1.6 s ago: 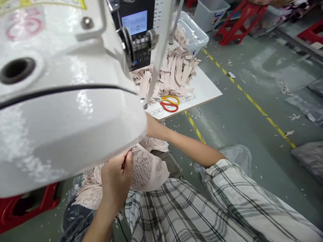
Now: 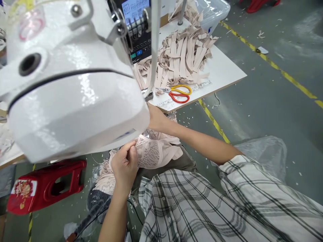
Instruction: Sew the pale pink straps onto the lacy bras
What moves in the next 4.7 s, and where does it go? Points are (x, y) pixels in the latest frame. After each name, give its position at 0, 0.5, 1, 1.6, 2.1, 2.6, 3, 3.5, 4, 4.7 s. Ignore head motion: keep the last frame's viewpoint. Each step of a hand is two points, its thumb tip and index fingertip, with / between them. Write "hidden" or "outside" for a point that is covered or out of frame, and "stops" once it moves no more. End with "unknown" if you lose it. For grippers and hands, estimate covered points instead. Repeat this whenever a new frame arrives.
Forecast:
pale pink lacy bra with straps: (152, 151) (153, 146) (156, 145) (157, 144) (154, 145) (152, 146) (148, 147) (151, 150) (170, 157) (181, 174)
left hand: (132, 148)/(135, 143) (153, 151)/(144, 137) (153, 148)/(146, 134) (151, 148)/(145, 135) (145, 150)/(136, 139) unknown

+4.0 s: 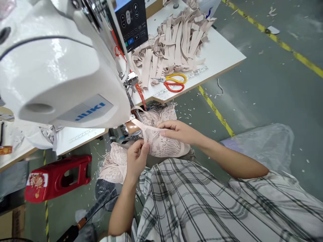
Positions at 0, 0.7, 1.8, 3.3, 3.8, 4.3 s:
pale pink lacy bra with straps: (161, 141) (170, 154) (187, 163) (164, 157) (162, 155) (160, 154)
left hand: (147, 143)/(149, 150) (151, 151)/(156, 139) (165, 144)/(164, 144) (149, 150)/(152, 142) (148, 148)/(150, 141) (143, 146)/(144, 139)
right hand: (160, 133)/(154, 133) (160, 148)/(159, 146) (210, 151)/(207, 148) (157, 142)/(155, 140) (155, 141)/(153, 139) (155, 139)/(153, 137)

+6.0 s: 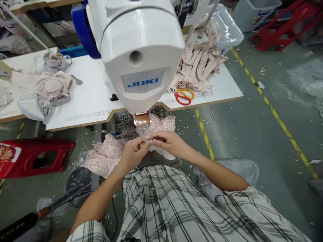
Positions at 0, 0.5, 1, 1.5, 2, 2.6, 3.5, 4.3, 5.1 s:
pale pink lacy bra with straps: (157, 146) (149, 141) (135, 139) (133, 136) (136, 139) (140, 140) (145, 137) (150, 136) (142, 133)
left hand: (150, 143)/(150, 148) (157, 159)/(159, 154) (139, 144)/(141, 142) (138, 142)/(140, 144) (142, 138)/(143, 133) (148, 146)/(147, 146) (151, 141)/(151, 141) (157, 140)/(156, 141) (119, 148)/(129, 127)
right hand: (151, 141)/(149, 142) (156, 129)/(156, 132) (144, 145)/(144, 144) (153, 138)/(153, 139) (145, 139)/(142, 139) (152, 144)/(152, 146) (159, 140)/(159, 138) (159, 142)/(158, 143) (155, 134)/(151, 134)

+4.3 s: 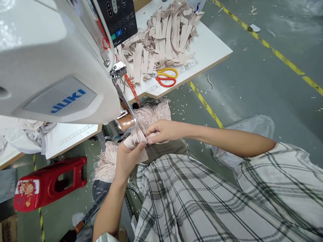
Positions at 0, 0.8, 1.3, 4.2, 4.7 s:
pale pink lacy bra with straps: (139, 139) (126, 142) (118, 133) (123, 133) (125, 131)
left hand: (146, 141)/(147, 141) (104, 168)/(115, 137) (135, 150)/(127, 131) (134, 134)/(122, 120) (134, 134)/(124, 119)
right hand: (149, 143)/(149, 143) (137, 140)/(135, 140) (130, 123)/(134, 123) (120, 104)/(114, 100) (122, 102)/(119, 89)

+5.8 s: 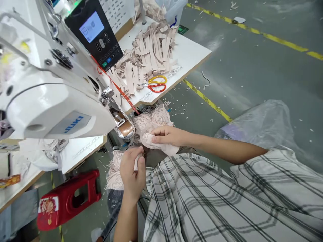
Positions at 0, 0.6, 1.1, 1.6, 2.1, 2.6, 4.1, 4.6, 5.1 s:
pale pink lacy bra with straps: (154, 140) (147, 156) (141, 153) (141, 149) (143, 141) (133, 148) (130, 152) (129, 153) (130, 150)
scissors with red and yellow handles: (155, 83) (155, 83) (155, 83) (155, 83) (155, 83) (162, 91) (154, 147) (156, 144) (153, 89)
left hand: (141, 156)/(142, 147) (143, 154)/(148, 157) (141, 159)/(147, 164) (141, 154)/(146, 160) (139, 144)/(140, 153) (128, 148)/(134, 152) (128, 150)/(133, 153) stops
right hand: (150, 140)/(151, 145) (149, 153)/(142, 147) (144, 158)/(141, 155) (144, 154)/(144, 151) (151, 112)/(146, 110) (160, 97)/(160, 90) (153, 152)/(145, 147) (155, 148)/(148, 143) (144, 130)/(139, 123)

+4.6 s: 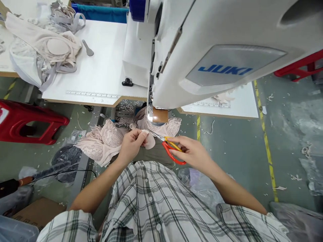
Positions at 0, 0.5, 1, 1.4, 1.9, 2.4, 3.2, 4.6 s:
pale pink lacy bra with straps: (147, 136) (154, 135) (166, 133) (162, 134) (155, 120) (152, 119) (152, 118) (154, 117)
scissors with red and yellow handles: (171, 147) (209, 100) stops
left hand: (148, 132)/(147, 140) (153, 133)/(153, 141) (159, 146)/(159, 134) (164, 174)/(158, 131) (160, 137)/(159, 118) (158, 130)/(156, 112) (158, 130)/(157, 111) (157, 128)/(154, 112)
right hand: (173, 151)/(167, 141) (177, 128)/(175, 117) (180, 124)/(177, 128) (177, 124)/(171, 127) (172, 101)/(171, 102) (168, 94)/(167, 95) (169, 93)/(167, 93) (177, 105)/(174, 104)

